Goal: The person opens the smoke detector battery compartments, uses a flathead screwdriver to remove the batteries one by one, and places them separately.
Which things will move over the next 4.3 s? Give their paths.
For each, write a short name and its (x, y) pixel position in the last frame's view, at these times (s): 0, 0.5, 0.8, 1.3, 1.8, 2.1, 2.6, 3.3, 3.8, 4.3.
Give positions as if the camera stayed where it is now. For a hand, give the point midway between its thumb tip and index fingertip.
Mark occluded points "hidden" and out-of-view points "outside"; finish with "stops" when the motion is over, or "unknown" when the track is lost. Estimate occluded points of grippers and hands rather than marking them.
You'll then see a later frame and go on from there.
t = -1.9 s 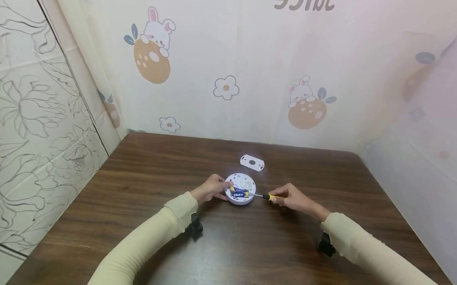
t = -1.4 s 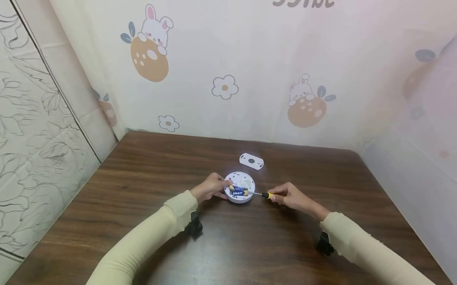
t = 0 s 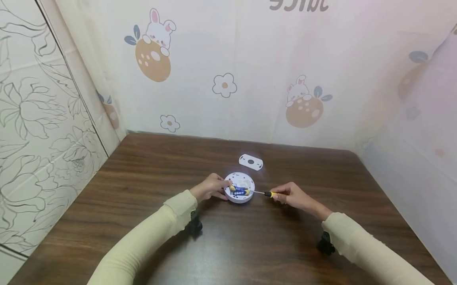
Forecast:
yellow-handled screwdriver: (268, 194) (276, 183) (277, 179) (278, 179) (280, 179) (279, 179) (279, 180) (285, 183) stops
right hand: (279, 197) (286, 187) (286, 183) (288, 182) (289, 184) (288, 184) (288, 184) (255, 187) (250, 194) (250, 193)

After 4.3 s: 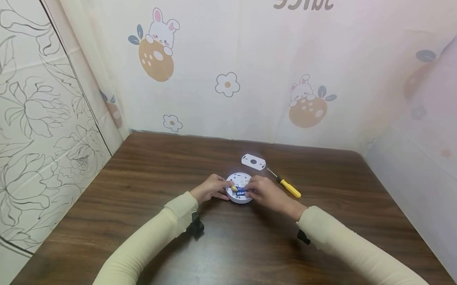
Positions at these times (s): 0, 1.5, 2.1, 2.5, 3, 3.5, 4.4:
blue and yellow battery: (242, 193) (237, 162) (234, 157) (231, 160) stops
right hand: (251, 194) (246, 162) (243, 157) (240, 158) (239, 159) (239, 159) (244, 159)

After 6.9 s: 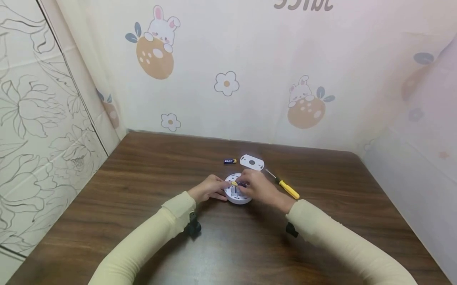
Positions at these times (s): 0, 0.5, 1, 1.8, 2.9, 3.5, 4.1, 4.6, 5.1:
blue and yellow battery: (238, 184) (235, 172) (231, 166) stops
right hand: (243, 186) (241, 175) (238, 168) (236, 167) (240, 164) (252, 160) (256, 161) stops

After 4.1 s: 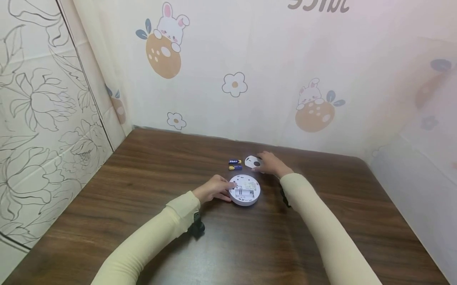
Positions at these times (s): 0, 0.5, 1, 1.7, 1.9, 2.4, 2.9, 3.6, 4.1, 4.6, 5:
white oval cover plate: (256, 163) (257, 159) (262, 158) (273, 162) (276, 162) (275, 168) (263, 181) (256, 182) stops
left hand: (242, 189) (243, 185) (243, 186) (246, 182) (248, 180) (245, 178) (240, 183) stops
right hand: (262, 163) (261, 162) (264, 161) (273, 165) (274, 166) (272, 171) (259, 185) (250, 190) stops

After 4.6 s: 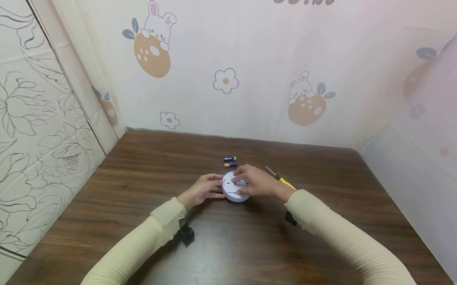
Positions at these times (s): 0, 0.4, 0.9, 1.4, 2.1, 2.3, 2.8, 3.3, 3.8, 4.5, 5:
white oval cover plate: (237, 184) (237, 184) (237, 183) (237, 184) (237, 183) (238, 183) (241, 179) (250, 172) (251, 171) (245, 181) (239, 185)
right hand: (241, 188) (241, 188) (243, 185) (246, 185) (246, 185) (246, 186) (250, 183) (259, 176) (260, 175) (253, 186) (246, 189)

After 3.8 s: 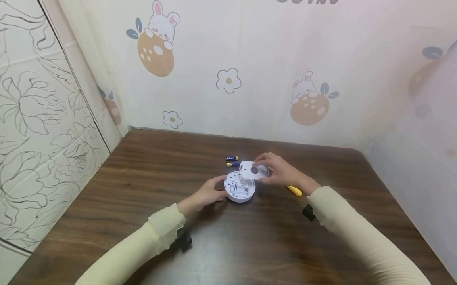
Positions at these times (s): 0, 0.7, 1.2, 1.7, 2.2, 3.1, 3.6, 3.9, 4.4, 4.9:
white oval cover plate: (253, 170) (247, 180) (241, 184) stops
right hand: (262, 174) (256, 185) (249, 189) (248, 188) (248, 186) (253, 187) (254, 187) (254, 187) (256, 187) (259, 183)

